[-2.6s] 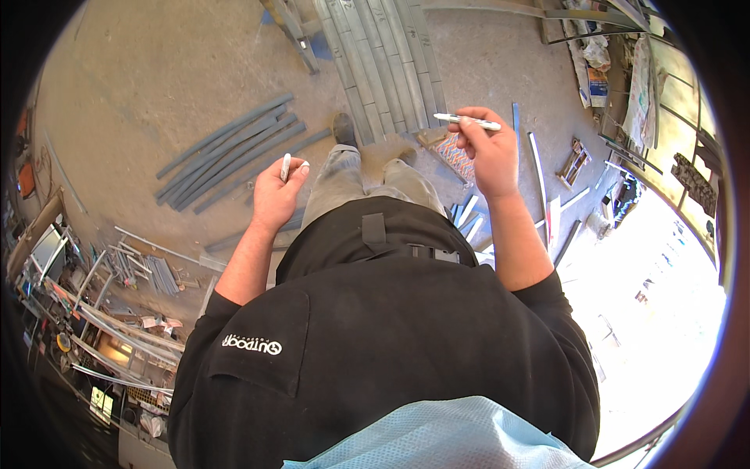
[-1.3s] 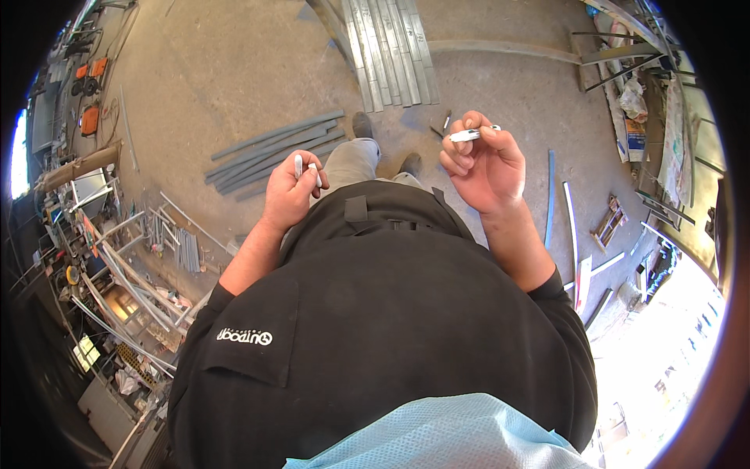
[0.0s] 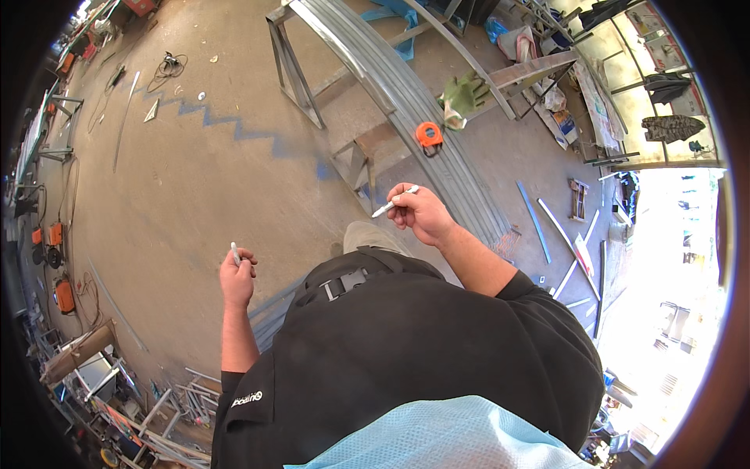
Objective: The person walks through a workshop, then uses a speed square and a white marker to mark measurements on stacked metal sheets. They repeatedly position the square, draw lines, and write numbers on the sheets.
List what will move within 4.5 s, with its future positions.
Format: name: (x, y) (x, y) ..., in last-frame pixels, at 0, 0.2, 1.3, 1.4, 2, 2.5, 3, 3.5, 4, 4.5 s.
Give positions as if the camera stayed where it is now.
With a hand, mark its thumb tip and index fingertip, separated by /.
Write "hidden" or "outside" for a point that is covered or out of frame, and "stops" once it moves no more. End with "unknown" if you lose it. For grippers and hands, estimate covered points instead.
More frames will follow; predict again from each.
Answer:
white marker pen: (395, 202) (375, 176) (298, 62) (300, 63) (321, 66) (271, 61) (251, 44) (257, 15) outside outside
white marker cap: (236, 253) (243, 229) (194, 67) (208, 44) outside (313, 7) outside outside stops
metal speed square: hidden hidden outside outside (299, 1) (302, 10) outside outside stops
left hand: (248, 260)/(252, 256) (249, 235)/(255, 234) (196, 68)/(200, 70) (209, 45)/(212, 47) outside (307, 2)/(312, 4) outside outside stops
right hand: (394, 197)/(391, 199) (374, 172)/(372, 173) (299, 60)/(298, 60) (304, 60)/(303, 60) (326, 64)/(325, 65) (273, 61)/(276, 60) (253, 43)/(255, 44) (260, 13)/(260, 16) outside outside

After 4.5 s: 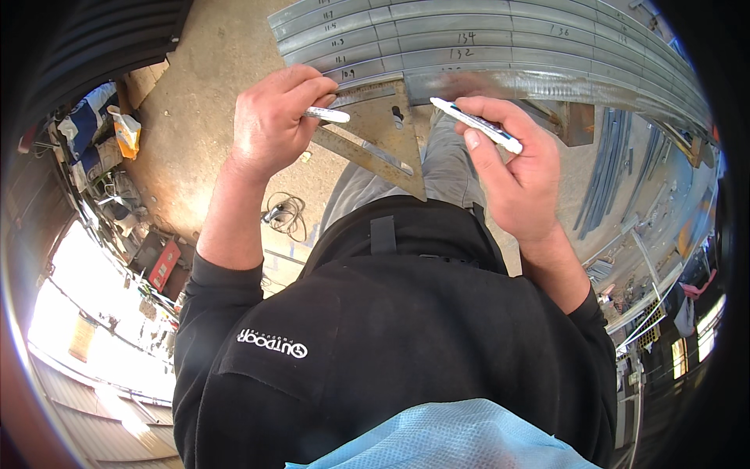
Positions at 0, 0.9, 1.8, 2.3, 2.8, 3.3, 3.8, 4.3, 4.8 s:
white marker pen: (477, 124) hidden (437, 113) (444, 132) (437, 111) (442, 114) (441, 151) (499, 162) (536, 154)
white marker cap: (328, 114) (336, 117) (338, 117) (337, 117) (338, 116) (339, 116) (340, 115) (234, 139) (251, 157)
metal speed square: (380, 131) (382, 131) (382, 130) (381, 130) (382, 130) (382, 129) (384, 129) (308, 152) (288, 160)
left hand: (325, 97)/(330, 86) (330, 99)/(333, 87) (330, 99)/(334, 89) (326, 99)/(334, 90) (330, 99)/(334, 88) (331, 98)/(335, 88) (334, 97)/(336, 87) (260, 128)/(262, 122) (277, 155)/(282, 149)

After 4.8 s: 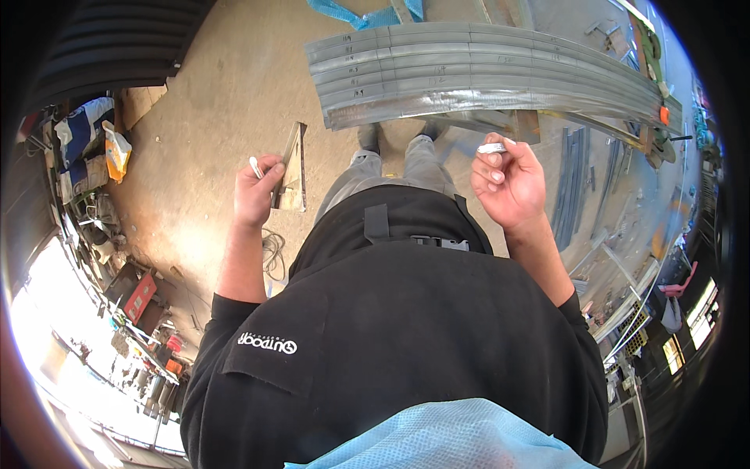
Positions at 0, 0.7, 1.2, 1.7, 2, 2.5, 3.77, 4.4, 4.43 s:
white marker pen: (492, 148) (509, 157) (527, 149) (534, 149) (537, 149) (545, 152) (522, 135) (495, 114) (495, 114)
white marker cap: (255, 168) (268, 167) (341, 125) (392, 116) (397, 120) (436, 117) (395, 113) stops
metal speed square: (291, 170) (323, 185) (394, 135) (429, 127) (436, 131) (469, 128) (432, 132) stops
left hand: (279, 168)/(283, 163) (292, 165)/(295, 163) (344, 110)/(349, 102) (381, 104)/(397, 96) (389, 105)/(403, 97) (423, 101)/(438, 94) (391, 101)/(398, 94) stops
right hand: (509, 140)/(496, 142) (527, 147)/(512, 150) (539, 141)/(528, 143) (545, 142)/(533, 143) (547, 143)/(536, 143) (555, 147)/(544, 146) (529, 128)/(517, 127) (493, 118)/(489, 104) (492, 118)/(489, 104)

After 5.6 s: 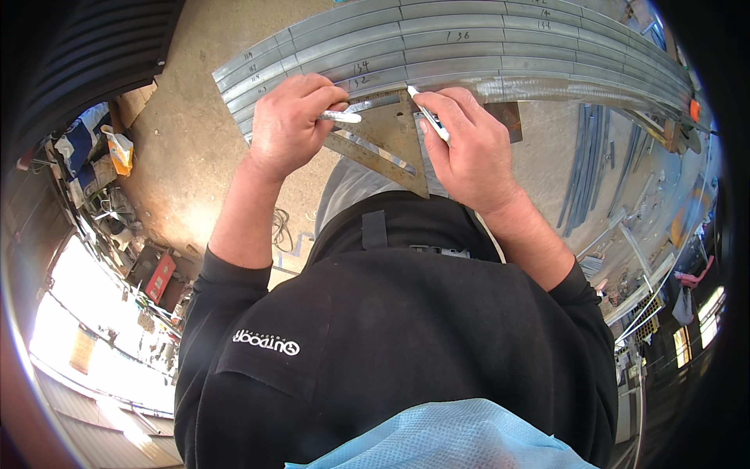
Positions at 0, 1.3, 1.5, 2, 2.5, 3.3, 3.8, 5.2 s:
white marker pen: (429, 115) (508, 148) (532, 140) (562, 184) (598, 175) (624, 158) (613, 157) (590, 115)
white marker cap: (341, 116) (257, 197) (283, 199) (302, 178) (369, 166) (466, 109) (480, 91) (483, 85)
metal speed square: (384, 135) (309, 207) (326, 208) (342, 189) (419, 189) (506, 123) (515, 112) (519, 113)
left hand: (333, 108)/(342, 98) (285, 187)/(290, 179) (311, 195)/(316, 187) (327, 178)/(332, 172) (394, 166)/(397, 165) (465, 96)/(473, 85) (471, 78)/(484, 70) (470, 75)/(489, 68)
right hand: (425, 123)/(421, 101) (514, 144)/(498, 147) (554, 134)/(536, 131) (582, 180)/(569, 180) (610, 168)/(599, 172) (634, 151)/(624, 154) (623, 148)/(610, 150) (592, 116)/(576, 101)

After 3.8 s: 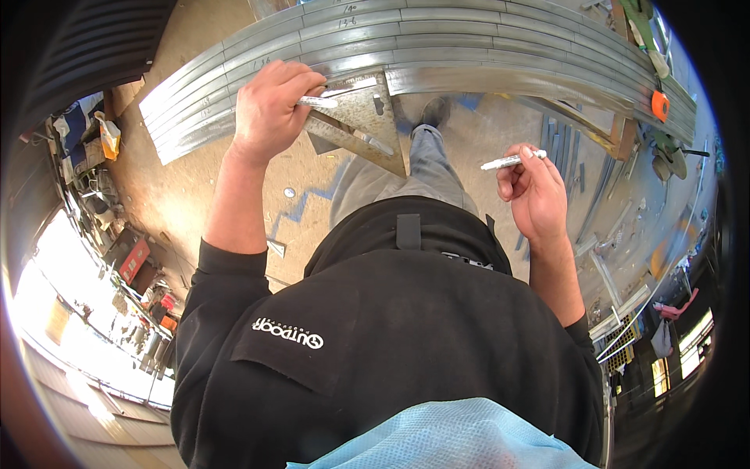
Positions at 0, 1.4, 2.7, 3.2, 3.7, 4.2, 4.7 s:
white marker pen: (512, 161) (449, 108) (415, 97) (424, 147) (472, 143) (449, 100) (434, 93)
white marker cap: (318, 102) (323, 96) hidden (327, 94) (257, 110) (323, 88) (331, 89)
metal speed square: (361, 117) (367, 118) hidden (368, 118) (318, 125) (361, 111) (369, 118)
right hand: (528, 150)/(509, 153) (447, 108)/(433, 96) (408, 107)/(406, 85) (417, 150)/(417, 145) (470, 143)/(459, 138) (441, 105)/(433, 92) (427, 100)/(420, 84)

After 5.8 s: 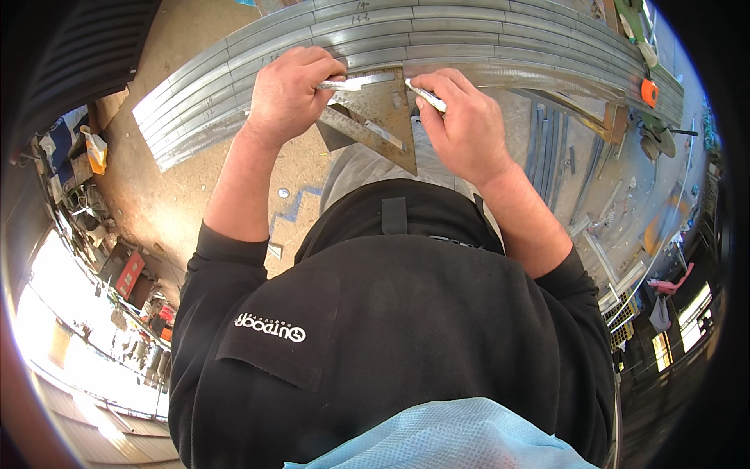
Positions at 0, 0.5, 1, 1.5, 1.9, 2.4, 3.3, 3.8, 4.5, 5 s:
white marker pen: (427, 96) (461, 135) (531, 133) (567, 127) (587, 127) (589, 136) (582, 125) (576, 108) (560, 95) (560, 95)
white marker cap: (335, 85) (331, 85) (245, 102) (320, 126) (374, 127) (462, 81) (478, 79) stops
metal speed square: (376, 112) (375, 111) (319, 127) (387, 148) (440, 143) (499, 104) (509, 103) stops
right hand: (420, 101)/(418, 88) (455, 139)/(452, 133) (548, 131)/(532, 124) (575, 117)/(565, 122) (594, 113)/(584, 125) (595, 122)/(586, 136) (589, 112)/(577, 125) (576, 109)/(565, 96) (555, 101)/(556, 82) (557, 98)/(555, 84)

